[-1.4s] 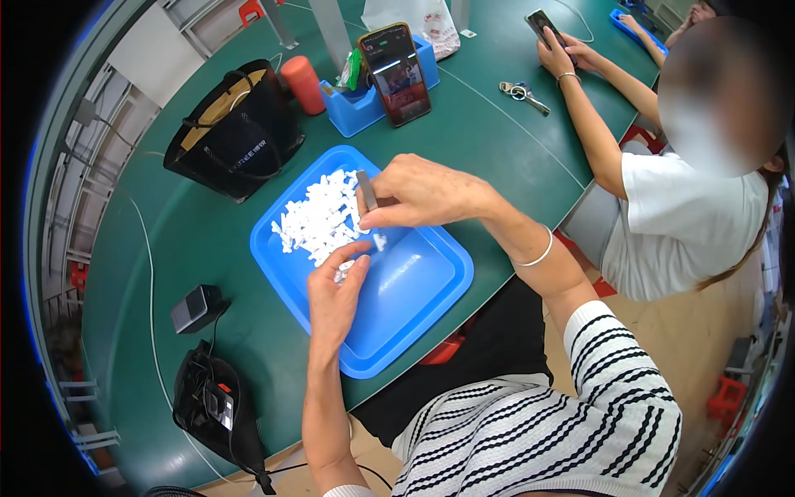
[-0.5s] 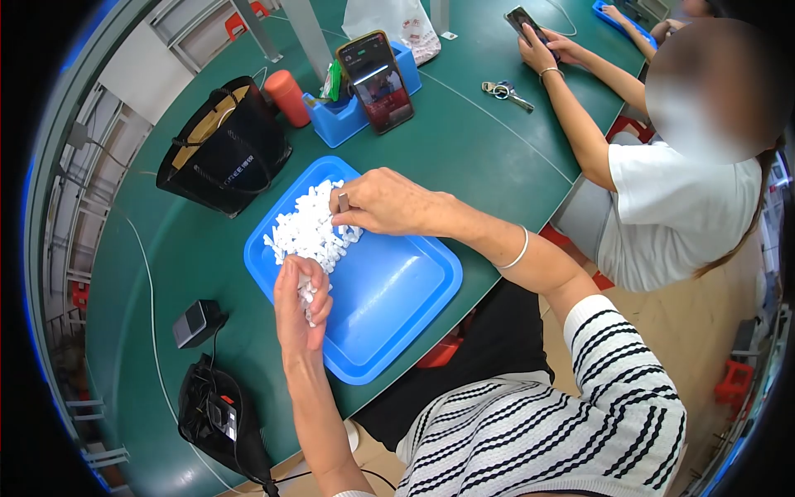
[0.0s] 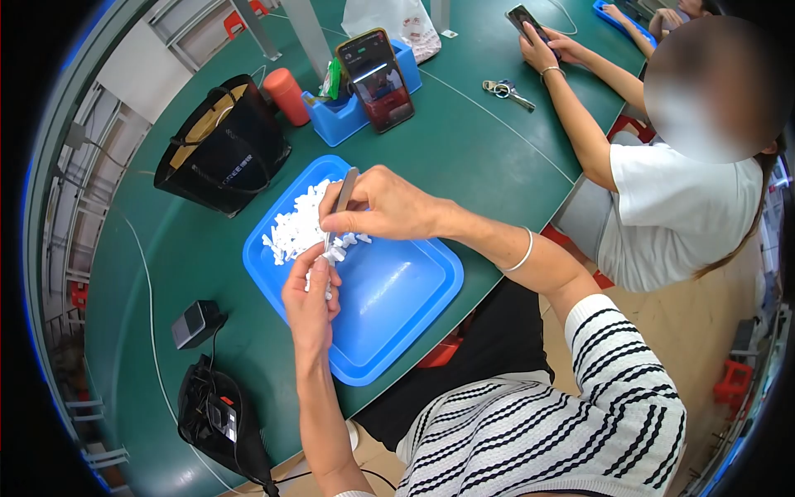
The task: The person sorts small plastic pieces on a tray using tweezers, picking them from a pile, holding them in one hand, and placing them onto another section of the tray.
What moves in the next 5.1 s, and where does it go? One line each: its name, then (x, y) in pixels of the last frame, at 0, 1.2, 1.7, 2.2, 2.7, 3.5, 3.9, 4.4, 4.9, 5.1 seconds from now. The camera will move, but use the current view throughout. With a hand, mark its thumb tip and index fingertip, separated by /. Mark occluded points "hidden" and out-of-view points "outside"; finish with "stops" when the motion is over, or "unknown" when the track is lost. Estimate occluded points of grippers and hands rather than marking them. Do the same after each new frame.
metal tweezers: (340, 205) (355, 157) (371, 138) (335, 217) (338, 204) (340, 203) (337, 213) (343, 191) (342, 195) (345, 185)
left hand: (324, 258)/(329, 243) (327, 260)/(337, 258) (334, 260)/(344, 253) (320, 262)/(326, 255) (318, 262)/(321, 252) (321, 260)/(327, 252) (331, 263)/(334, 256) (324, 262)/(329, 257) (327, 262)/(334, 256) (325, 262)/(335, 253)
right hand: (330, 226)/(335, 225) (338, 160)/(343, 179) (363, 116)/(365, 144) (333, 243)/(340, 244) (331, 233)/(330, 229) (327, 223)/(327, 222) (329, 237)/(333, 232) (327, 211)/(330, 216) (326, 218)/(330, 220) (326, 205)/(330, 210)

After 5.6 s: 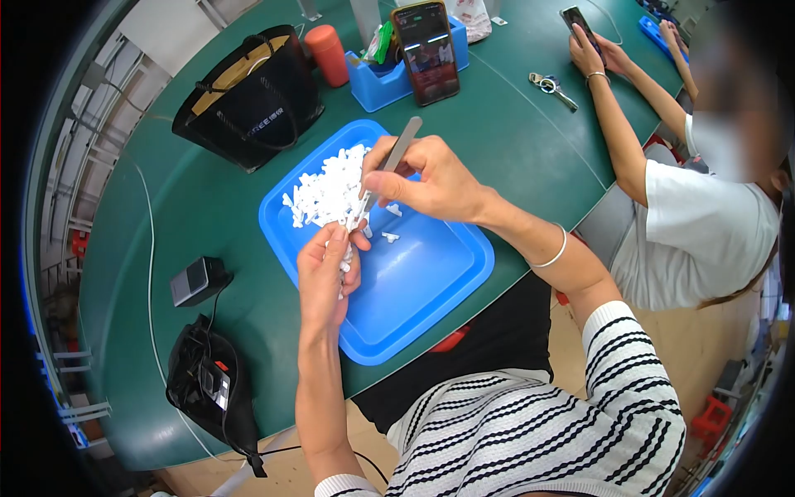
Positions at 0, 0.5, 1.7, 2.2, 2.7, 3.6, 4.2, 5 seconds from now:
metal tweezers: (389, 166) (381, 179) (390, 161) (376, 189) (381, 185) (386, 160) (383, 176) (382, 169)
handful of white plastic pieces: (340, 261) (348, 252) (349, 256) (345, 252) (314, 257) (344, 256) (343, 256) (276, 262)
left hand: (342, 227)/(362, 223) (357, 229)/(370, 228) (341, 222)/(363, 232) (357, 226)/(363, 233) (292, 227)/(316, 237) (345, 229)/(356, 235) (334, 226)/(348, 234) (259, 237)/(268, 239)
right hand: (370, 183)/(373, 188) (365, 200)/(367, 198) (379, 182)/(382, 178) (369, 212)/(373, 206) (377, 216)/(384, 200) (369, 180)/(372, 182) (367, 198)/(359, 199) (367, 188)/(367, 188)

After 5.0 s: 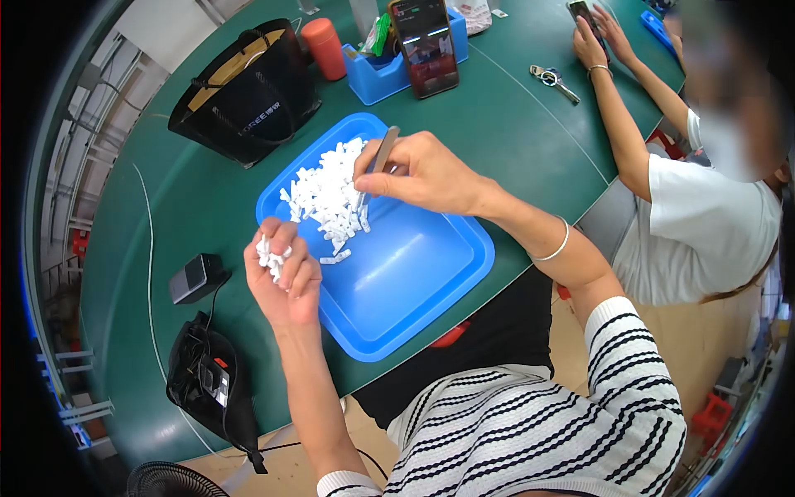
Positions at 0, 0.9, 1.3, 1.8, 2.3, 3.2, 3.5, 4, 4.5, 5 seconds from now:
metal tweezers: (379, 163) (385, 165) (381, 175) (381, 163) (369, 191) (378, 174) (400, 120) (390, 148) (375, 179) (376, 175)
handful of white plastic pieces: (272, 258) (337, 260) (335, 256) (294, 251) (315, 259) (329, 249) (315, 251) (326, 253) (337, 251) (341, 245)
left hand: (256, 233)/(264, 235) (333, 220)/(359, 206) (321, 219)/(352, 219) (277, 221)/(294, 219) (299, 218)/(317, 228) (331, 218)/(341, 223) (301, 220)/(316, 221) (311, 218)/(328, 225) (335, 217)/(351, 221) (355, 222)/(359, 223)
right hand: (364, 182)/(364, 182) (363, 188)/(363, 191) (362, 197)/(362, 199) (363, 183)/(363, 183) (363, 213)/(369, 208) (366, 196)/(366, 194) (385, 140)/(391, 138) (389, 164)/(396, 158) (369, 205)/(372, 194) (370, 204)/(372, 192)

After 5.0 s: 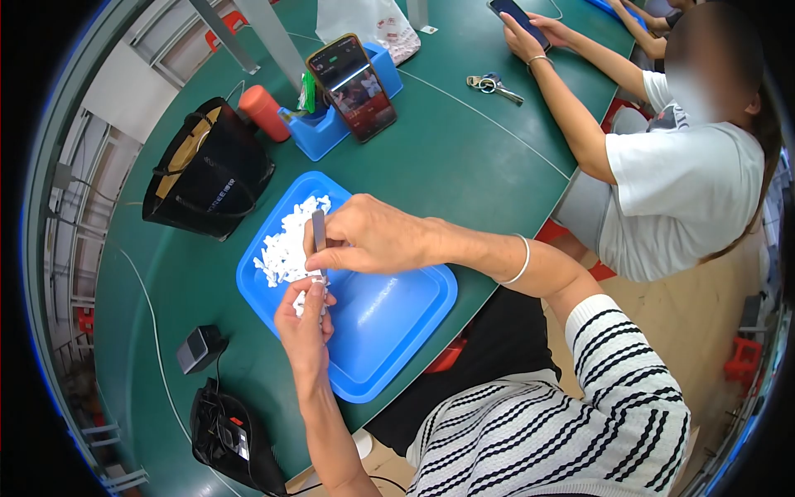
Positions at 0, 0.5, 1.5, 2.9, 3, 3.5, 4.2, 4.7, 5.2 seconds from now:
metal tweezers: (319, 241) (340, 183) (318, 233) (322, 219) (325, 211) (331, 183) (329, 205) (318, 244) (325, 200)
handful of white plastic pieces: (311, 304) (289, 316) (310, 316) (308, 312) (305, 312) (299, 317) (307, 316) (311, 309) (305, 309)
left hand: (318, 282)/(323, 281) (271, 292)/(286, 293) (295, 284)/(318, 282) (304, 282)/(312, 289) (299, 284)/(307, 290) (283, 289)/(295, 286) (295, 286)/(309, 291) (304, 280)/(317, 281) (305, 284)/(314, 279)
right hand: (319, 271)/(321, 257) (337, 205)/(334, 199) (308, 264)/(308, 261) (311, 245)/(314, 244) (311, 239)/(314, 235) (325, 198)/(325, 188) (331, 215)/(330, 207) (316, 269)/(320, 259) (311, 228)/(314, 225)

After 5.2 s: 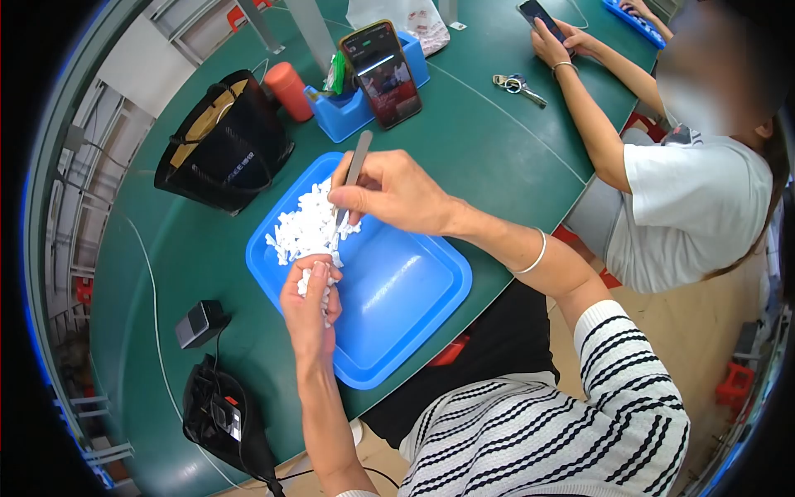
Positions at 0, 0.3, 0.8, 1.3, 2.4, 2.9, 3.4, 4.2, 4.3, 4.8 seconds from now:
metal tweezers: (352, 178) (344, 203) (356, 169) (353, 178) (354, 178) (348, 190) (350, 191) (341, 217) (342, 215) (348, 195)
left hand: (320, 262)/(329, 259) (314, 262)/(331, 250) (302, 263)/(320, 259) (311, 261)/(324, 261) (315, 264)/(333, 256) (288, 270)/(309, 272) (298, 272)/(314, 275) (316, 260)/(319, 250) stops
right hand: (336, 204)/(338, 202) (330, 225)/(329, 223) (346, 184)/(355, 180) (347, 193)/(351, 186) (335, 191)/(335, 197) (342, 209)/(346, 200) (346, 209)/(356, 201) (330, 241)/(333, 235) (329, 239)/(333, 236) (331, 212)/(331, 214)

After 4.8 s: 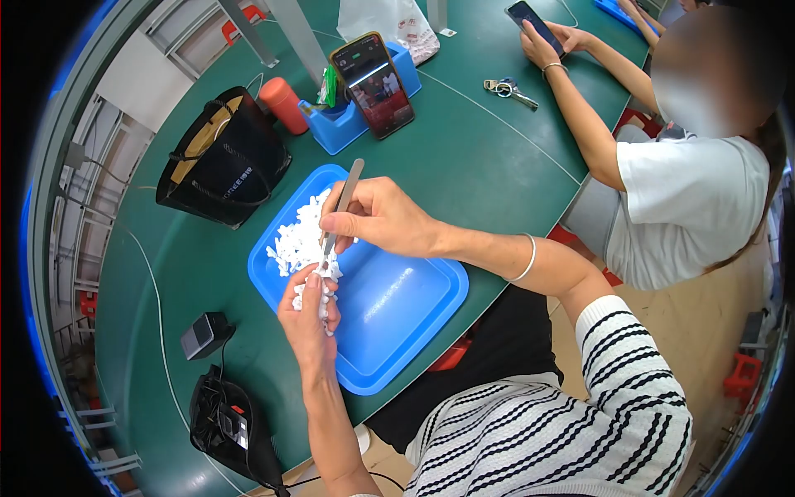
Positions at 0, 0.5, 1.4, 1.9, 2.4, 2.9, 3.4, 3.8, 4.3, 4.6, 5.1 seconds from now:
metal tweezers: (342, 207) (336, 214) (351, 175) (352, 207) (350, 213) (339, 206) (336, 214) (341, 204) (344, 184) (340, 204) (339, 207)
left hand: (311, 274)/(319, 262) (296, 279)/(309, 263) (279, 282)/(294, 276) (281, 279)/(297, 284) (286, 276)/(302, 280) (309, 271)/(322, 268) (307, 274)/(320, 262) (302, 274)/(321, 266) (300, 275)/(320, 270) (303, 273)/(326, 270) (313, 274)/(331, 274)
right hand: (326, 224)/(326, 226) (322, 225)/(319, 227) (333, 196)/(331, 194) (350, 224)/(349, 219) (351, 231)/(348, 225) (328, 224)/(328, 221) (324, 232)/(322, 232) (326, 215)/(325, 223) (331, 187)/(326, 200) (326, 215)/(325, 223) (325, 221)/(324, 226)

